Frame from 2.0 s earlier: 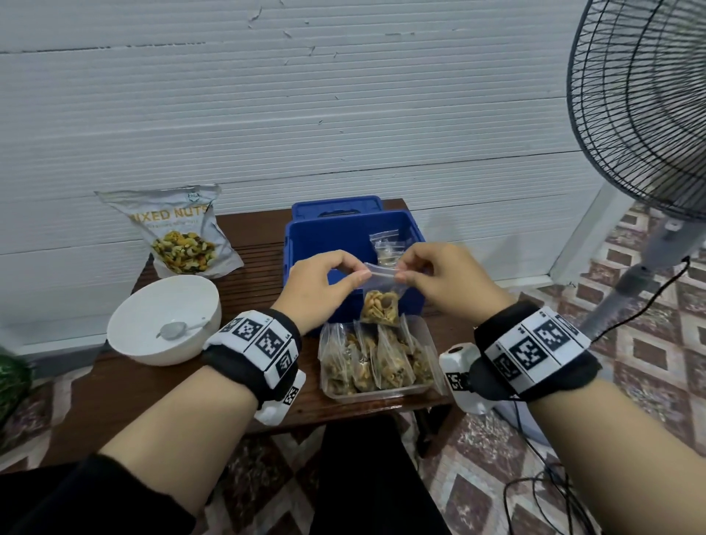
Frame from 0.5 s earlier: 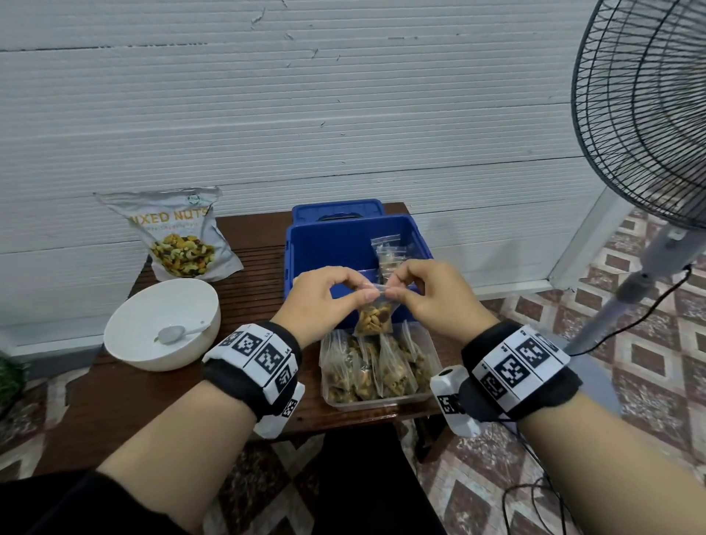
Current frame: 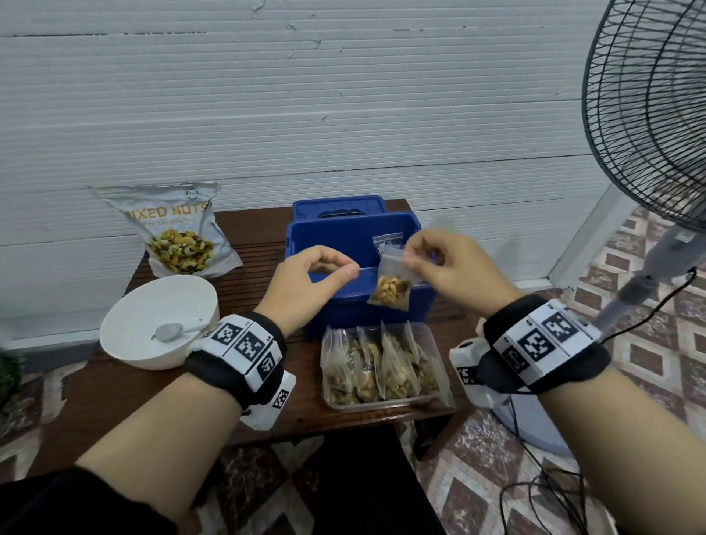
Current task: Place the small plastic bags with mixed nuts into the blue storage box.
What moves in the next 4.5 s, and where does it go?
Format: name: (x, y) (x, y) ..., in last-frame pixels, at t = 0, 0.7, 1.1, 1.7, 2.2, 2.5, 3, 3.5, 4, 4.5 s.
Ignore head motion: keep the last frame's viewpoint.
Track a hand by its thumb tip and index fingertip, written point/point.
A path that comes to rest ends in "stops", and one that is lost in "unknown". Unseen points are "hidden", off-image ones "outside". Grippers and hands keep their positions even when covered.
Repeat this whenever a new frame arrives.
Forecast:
small zip bag of mixed nuts: (392, 282) (415, 215) (411, 273) (407, 280) stops
small zip bag of mixed nuts: hidden hidden hidden hidden hidden hidden (340, 331) (330, 309) (337, 308) (344, 310)
left hand: (354, 269)/(352, 269) (296, 252)/(290, 238) (299, 260)/(292, 243) (300, 260)/(294, 244) (303, 262)/(294, 244) (307, 272)/(297, 250) (315, 281)/(322, 286) (323, 289)/(323, 292) (327, 291)/(328, 294) (338, 294)/(337, 295)
right hand: (403, 263)/(406, 269) (424, 193)/(427, 195) (414, 264)/(415, 264) (410, 281)/(411, 279) (400, 269)/(400, 261) (348, 320)/(358, 317) (347, 326)/(358, 335) (349, 294)/(352, 300) (358, 296)/(358, 299) (365, 292)/(364, 295)

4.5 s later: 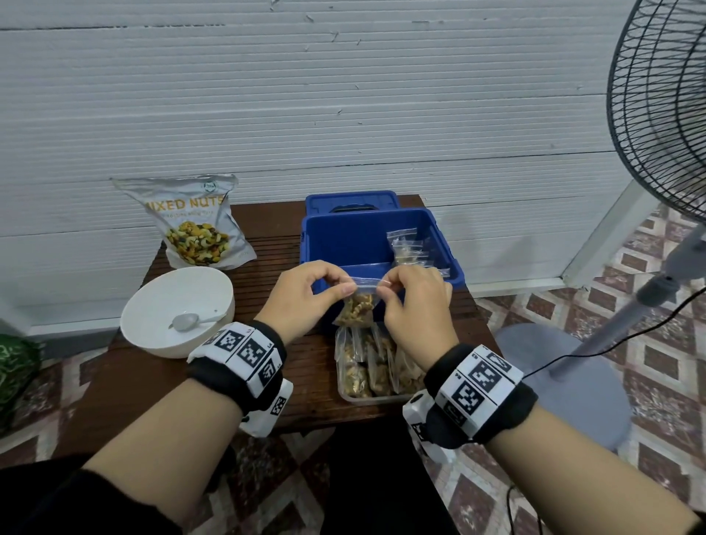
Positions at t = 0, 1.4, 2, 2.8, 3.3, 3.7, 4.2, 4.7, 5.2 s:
small zip bag of mixed nuts: (359, 304) (370, 222) (365, 252) stops
small zip bag of mixed nuts: hidden hidden hidden hidden hidden (411, 366) (392, 319) (378, 307) (378, 317)
left hand: (353, 288)/(353, 289) (297, 237)/(297, 235) (309, 235)/(297, 230) (309, 236)/(298, 234) (321, 266)/(299, 253) (400, 348)/(405, 327) (378, 298)/(380, 303) (359, 284)/(358, 289) (368, 286)/(367, 289)
right hand: (380, 287)/(380, 290) (373, 208)/(369, 204) (373, 237)/(367, 240) (369, 234)/(368, 231) (363, 254)/(380, 261) (402, 317)/(416, 328) (393, 314)/(412, 321) (387, 294)/(402, 294) (378, 287)/(387, 289)

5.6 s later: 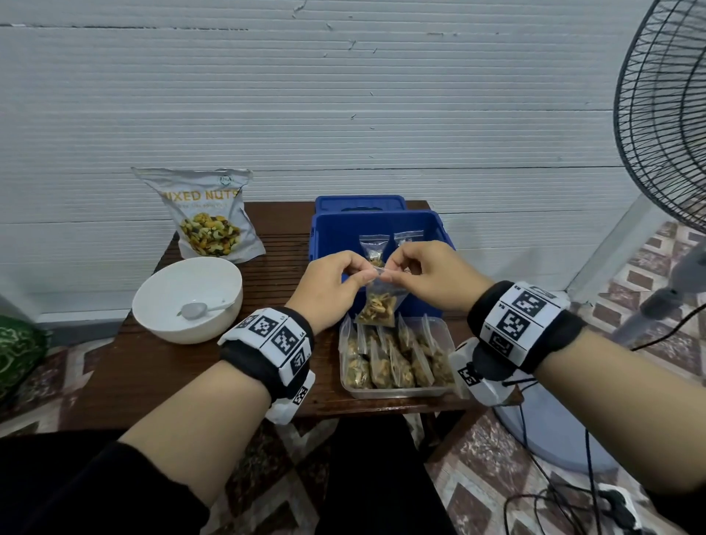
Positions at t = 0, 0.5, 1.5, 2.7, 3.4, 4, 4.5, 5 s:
small zip bag of mixed nuts: (379, 302) (372, 292) (372, 257) (378, 261) stops
small zip bag of mixed nuts: (442, 368) (442, 368) (442, 368) (442, 368) (443, 369) (433, 344) (420, 332) (419, 336)
left hand: (371, 272)/(373, 277) (365, 263)/(365, 268) (318, 232)/(310, 235) (327, 250)/(309, 238) (396, 320)/(393, 301) (434, 335)/(437, 320) (408, 313)/(410, 317) (412, 312)/(414, 317)
right hand: (378, 277)/(384, 280) (393, 278)/(377, 272) (377, 240)/(373, 242) (397, 260)/(414, 266) (444, 353)/(463, 366) (437, 333)/(436, 338) (437, 318)/(437, 309) (426, 319)/(420, 325)

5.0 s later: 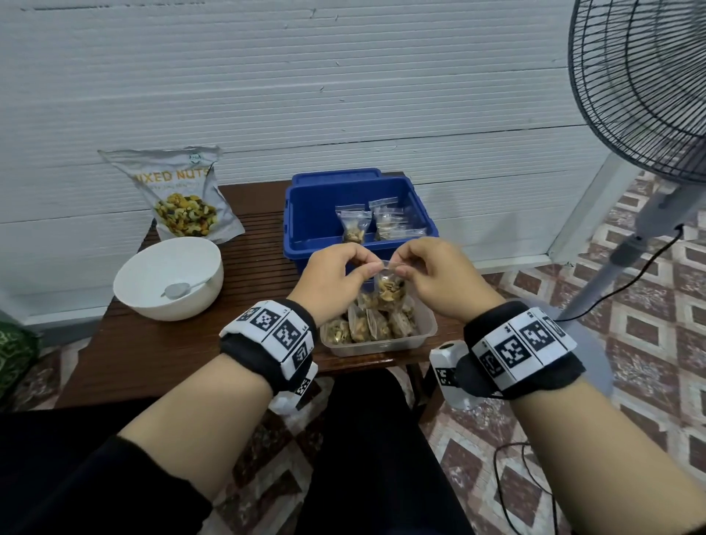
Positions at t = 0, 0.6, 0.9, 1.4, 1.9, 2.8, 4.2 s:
small zip bag of mixed nuts: (389, 287) (373, 227) (353, 194) (345, 230) (354, 237) (349, 221) (349, 221)
small zip bag of mixed nuts: hidden (328, 300) (328, 300) (328, 300) (328, 300) (328, 300) (324, 284)
left hand: (380, 264)/(382, 268) (330, 214)/(333, 212) (287, 206)/(284, 204) (295, 210)/(283, 204) (295, 209)/(284, 203) (309, 251)/(284, 256) (317, 271)/(313, 272)
right hand: (394, 270)/(388, 274) (373, 204)/(374, 208) (350, 179)/(352, 178) (351, 225)/(347, 222) (358, 219)/(358, 213) (358, 283)/(357, 282) (335, 266)/(339, 267)

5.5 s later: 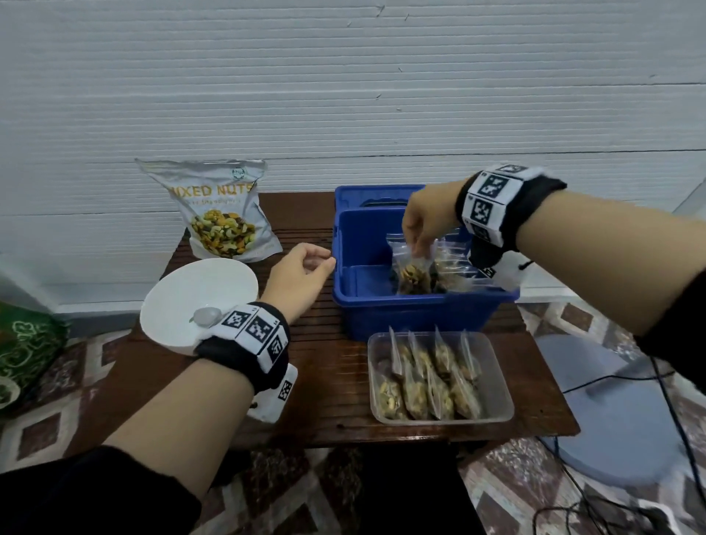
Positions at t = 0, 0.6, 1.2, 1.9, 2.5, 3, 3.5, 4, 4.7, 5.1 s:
small zip bag of mixed nuts: (388, 395) (388, 395) (388, 395) (390, 383) (382, 345) (375, 353) (379, 350) (388, 329) (421, 275) (417, 282)
left hand: (331, 259)/(328, 256) (339, 260)/(330, 253) (349, 282)/(323, 265) (392, 363)/(381, 372) (379, 344)/(377, 348) (370, 336)/(371, 338) (372, 333)/(370, 337) (367, 302)/(366, 306) (327, 262)/(330, 263) (328, 259)/(331, 260)
right hand: (412, 259)/(412, 256) (430, 272)/(423, 270) (407, 273)/(407, 268) (399, 363)/(387, 348) (392, 332)/(394, 325) (388, 332)/(390, 333) (383, 337)/(387, 334) (388, 313)/(397, 314) (423, 268)/(422, 263) (423, 278)/(420, 279)

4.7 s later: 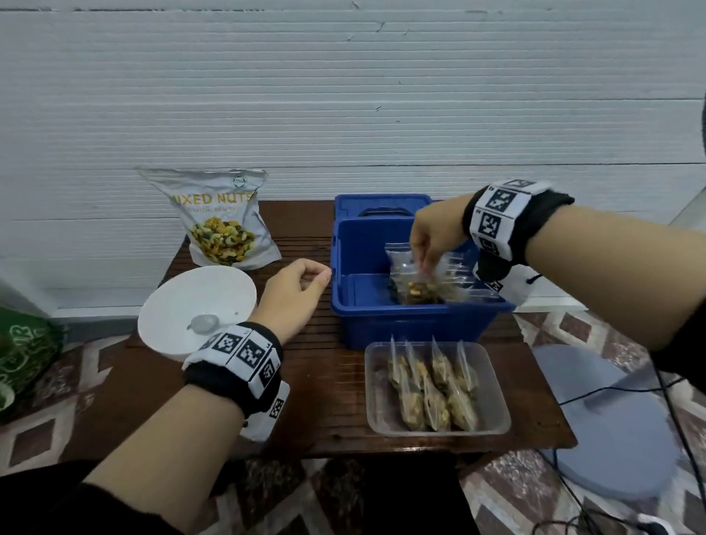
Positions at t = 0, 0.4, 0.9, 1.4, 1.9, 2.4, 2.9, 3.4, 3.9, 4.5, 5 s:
small zip bag of mixed nuts: (397, 367) (397, 367) (397, 367) (399, 368) (379, 366) (381, 364) (383, 366) (382, 362) (389, 339) (425, 286) (418, 295)
left hand: (325, 271)/(328, 273) (326, 268)/(329, 269) (345, 280)/(328, 304) (397, 368)/(395, 379) (370, 356)/(368, 356) (368, 355)/(371, 359) (374, 350)/(374, 353) (367, 349)/(376, 349) (357, 321)/(362, 313) (331, 266)/(331, 263) (336, 256)/(337, 252)
right hand: (420, 278)/(420, 273) (420, 287)/(417, 288) (410, 281)/(410, 281) (393, 313)/(391, 315) (388, 348)/(380, 351) (406, 348)/(383, 349) (381, 356)/(389, 357) (399, 350)/(381, 350) (395, 324)/(391, 331) (424, 264)/(428, 267) (422, 286)/(419, 292)

